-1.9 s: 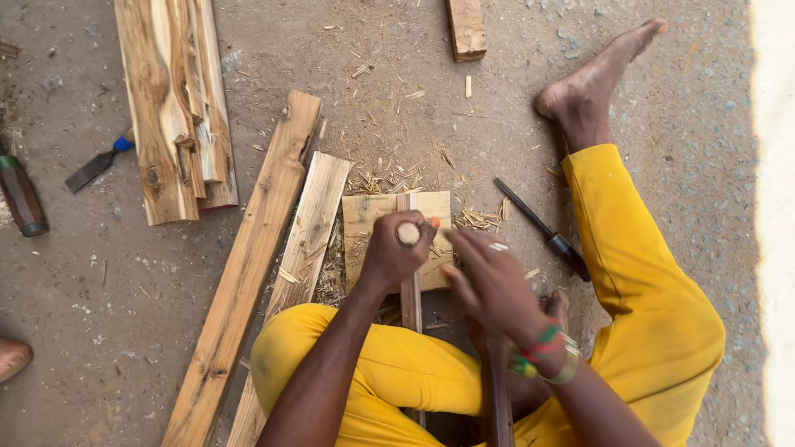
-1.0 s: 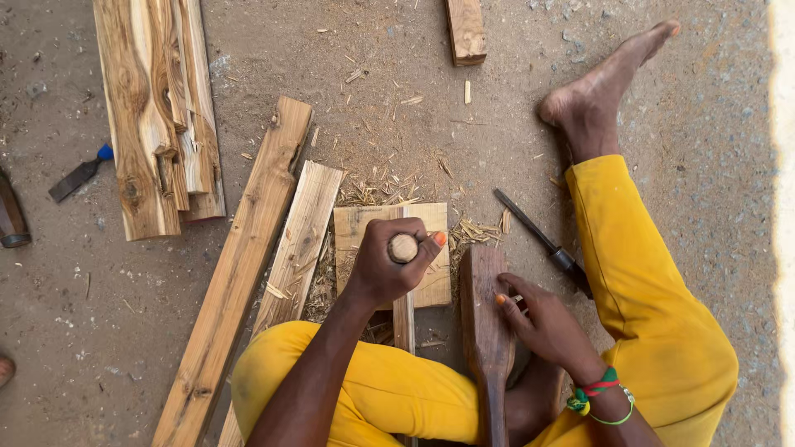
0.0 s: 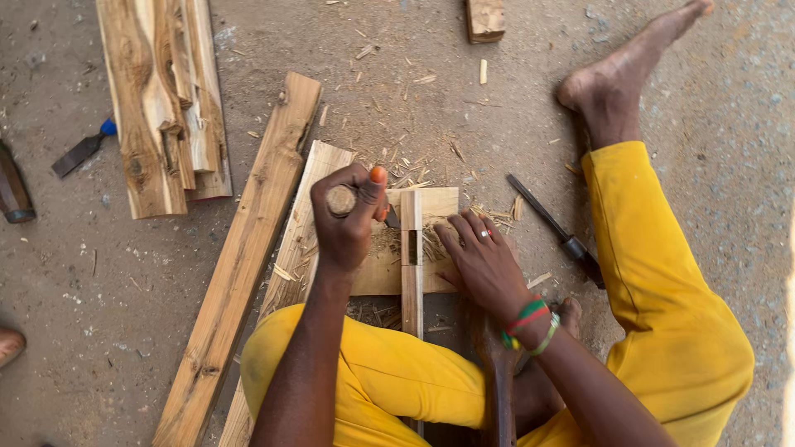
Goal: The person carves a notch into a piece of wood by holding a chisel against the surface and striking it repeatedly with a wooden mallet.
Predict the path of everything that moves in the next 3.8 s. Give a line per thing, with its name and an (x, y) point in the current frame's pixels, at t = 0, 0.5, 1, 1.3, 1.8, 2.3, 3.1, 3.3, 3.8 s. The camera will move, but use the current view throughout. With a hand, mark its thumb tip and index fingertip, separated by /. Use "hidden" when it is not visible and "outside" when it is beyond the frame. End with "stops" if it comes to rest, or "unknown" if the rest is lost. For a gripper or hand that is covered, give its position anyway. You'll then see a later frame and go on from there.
wide chisel with light wooden handle: (350, 202) (355, 201) (375, 186) (380, 182) (339, 207) (419, 221) (390, 204) (343, 215) (353, 199)
left hand: (381, 173)/(374, 197) (394, 168)/(381, 201) (399, 171)/(391, 190) (404, 175)/(392, 184) (336, 173)/(327, 180) (458, 207)/(436, 227) (426, 181)/(411, 216) (384, 185)/(374, 224) (365, 154)/(369, 186)
right hand: (441, 270)/(443, 224) (433, 232)/(452, 176) (462, 245)/(464, 227) (508, 264)/(510, 240) (535, 264)/(541, 238) (508, 299)/(508, 271) (512, 285)/(514, 260) (512, 281)/(513, 257) (505, 277)/(511, 250)

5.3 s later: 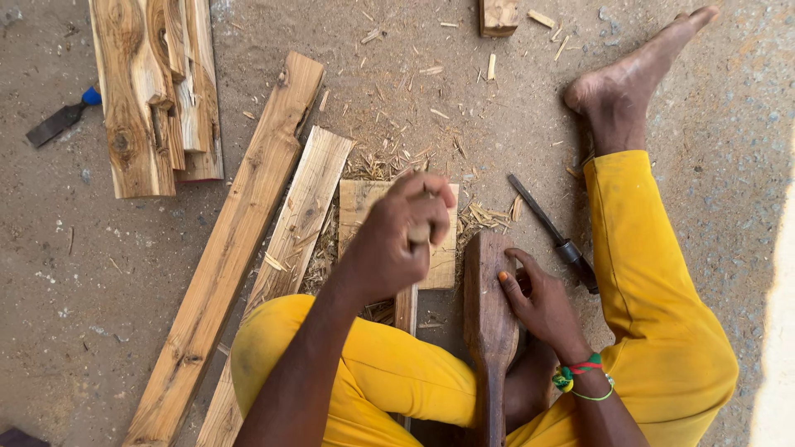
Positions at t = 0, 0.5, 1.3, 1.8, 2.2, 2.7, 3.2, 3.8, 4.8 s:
wide chisel with light wooden handle: (419, 231) (459, 316) (365, 217) (373, 224) (410, 230) hidden hidden hidden hidden
left hand: (422, 244)/(432, 246) (474, 364)/(492, 344) (421, 203)/(402, 190) (426, 196)/(398, 233) (449, 213)/(421, 236) (445, 237)/(428, 243) (404, 240)/(404, 234) (396, 226)/(410, 209) (409, 221)/(418, 188)
right hand: (501, 277)/(509, 250) (502, 276)/(509, 249) (503, 275)/(509, 246) (499, 280)/(508, 249) (503, 266)/(507, 232) (374, 258)/(363, 197) (381, 261)/(371, 208) (344, 242)/(363, 223) (358, 241)/(366, 209)

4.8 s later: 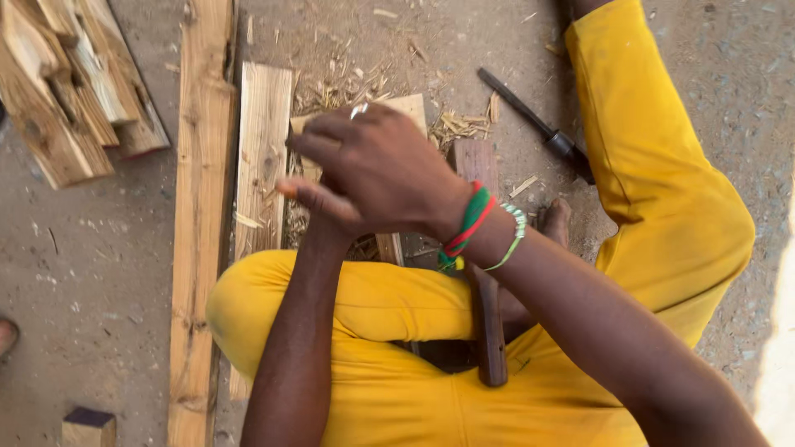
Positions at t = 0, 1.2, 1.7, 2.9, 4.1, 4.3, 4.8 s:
wide chisel with light wooden handle: hidden (377, 166) hidden (377, 191) hidden hidden (388, 154)
left hand: (357, 160)/(368, 120) (413, 150)/(398, 176) (415, 171)/(394, 120) (414, 170)/(393, 180) (391, 162)/(393, 112) (398, 159)/(399, 141) (412, 152)/(396, 161)
right hand: (284, 196)/(299, 156) (499, 94)/(467, 101) (270, 171)/(277, 121) (342, 136)/(339, 92) (226, 184)/(228, 81) (277, 187)/(263, 89) (397, 149)/(392, 95)

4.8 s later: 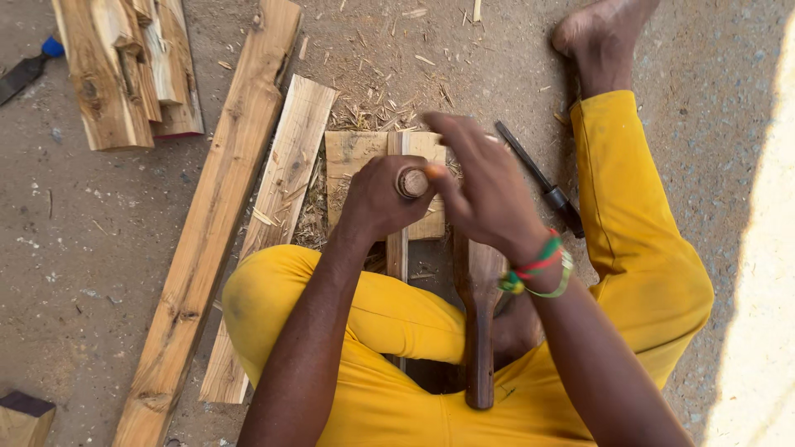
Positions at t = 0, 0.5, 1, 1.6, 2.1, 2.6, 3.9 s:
wide chisel with light wooden handle: (412, 183) (397, 176) (400, 187) (389, 184) (399, 166) (542, 230) (510, 206)
left hand: (435, 184)/(418, 190) (432, 163)/(412, 187) (441, 187)/(423, 194) (436, 175)/(420, 191) (433, 168)/(413, 184) (540, 308)/(554, 305) (504, 238)/(555, 236)
right hand: (440, 173)/(438, 129) (579, 231)/(582, 219) (564, 225)/(570, 211) (553, 229)/(558, 215) (546, 230)/(551, 217) (545, 213)/(521, 208) (556, 179)/(561, 162)

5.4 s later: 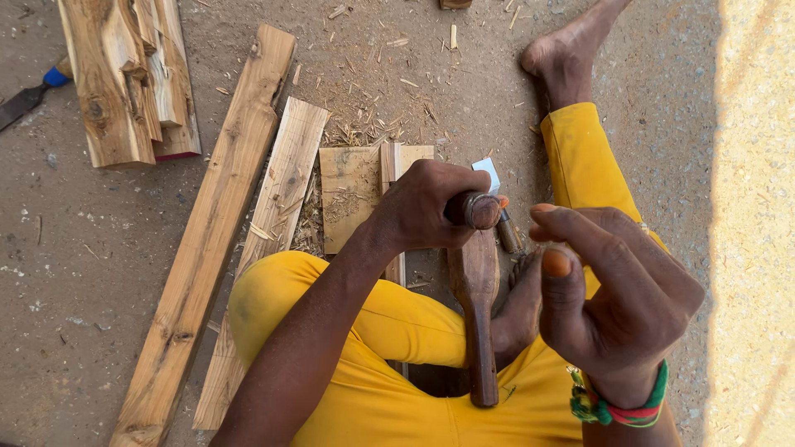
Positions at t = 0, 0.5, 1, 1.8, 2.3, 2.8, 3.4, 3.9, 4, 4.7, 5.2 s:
narrow chisel with dark handle: (472, 209) (453, 205) (439, 202) hidden hidden hidden hidden hidden hidden hidden hidden
left hand: (491, 217)/(480, 202) (461, 236)/(463, 213) (461, 195)/(461, 172) (453, 196)/(460, 167) (452, 174)/(447, 150) (459, 180)/(449, 126) (478, 161)/(478, 135) (454, 154)/(451, 154) (458, 168)/(456, 137) (441, 155)/(429, 108) (446, 163)/(434, 122)
right hand: (557, 244)/(555, 221) (431, 176)/(410, 142) (445, 145)/(420, 142) (378, 147)/(396, 156) (368, 94)/(374, 106) (348, 110)/(362, 92) (374, 104)/(386, 94) (387, 130)/(399, 108) (372, 134)/(399, 116) (351, 63)/(362, 90) (360, 127)/(367, 116)

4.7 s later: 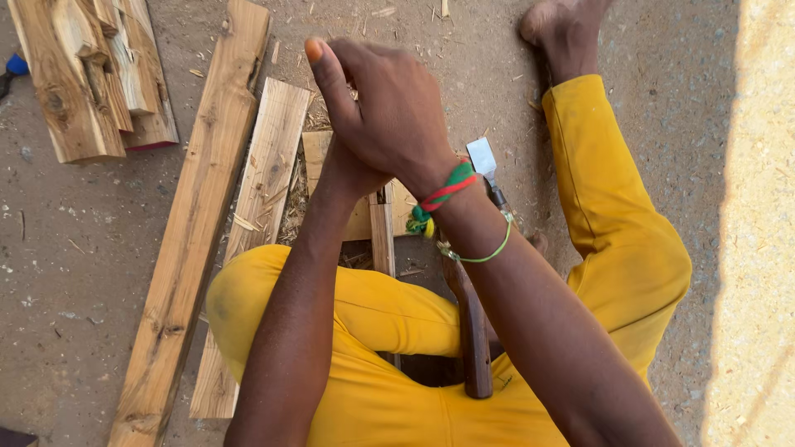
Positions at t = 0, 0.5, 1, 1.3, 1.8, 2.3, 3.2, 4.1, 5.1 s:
narrow chisel with dark handle: hidden hidden hidden hidden hidden (404, 144) (349, 167) (302, 102) hidden
left hand: (429, 143)/(415, 91) (434, 152)/(421, 107) (453, 169)/(444, 117) (447, 150)/(435, 122) (429, 156)/(421, 124) (431, 150)/(413, 165) (395, 149)/(369, 176) (366, 93)/(348, 111) (372, 169)/(406, 146)
right hand: (311, 48)/(331, 76) (331, 119)/(341, 105) (303, 106)/(321, 83) (258, 71)/(284, 24) (320, 121)/(330, 101) (540, 157)/(508, 138) (461, 249)/(457, 234) (418, 182)/(413, 151) (292, 186)/(293, 136)

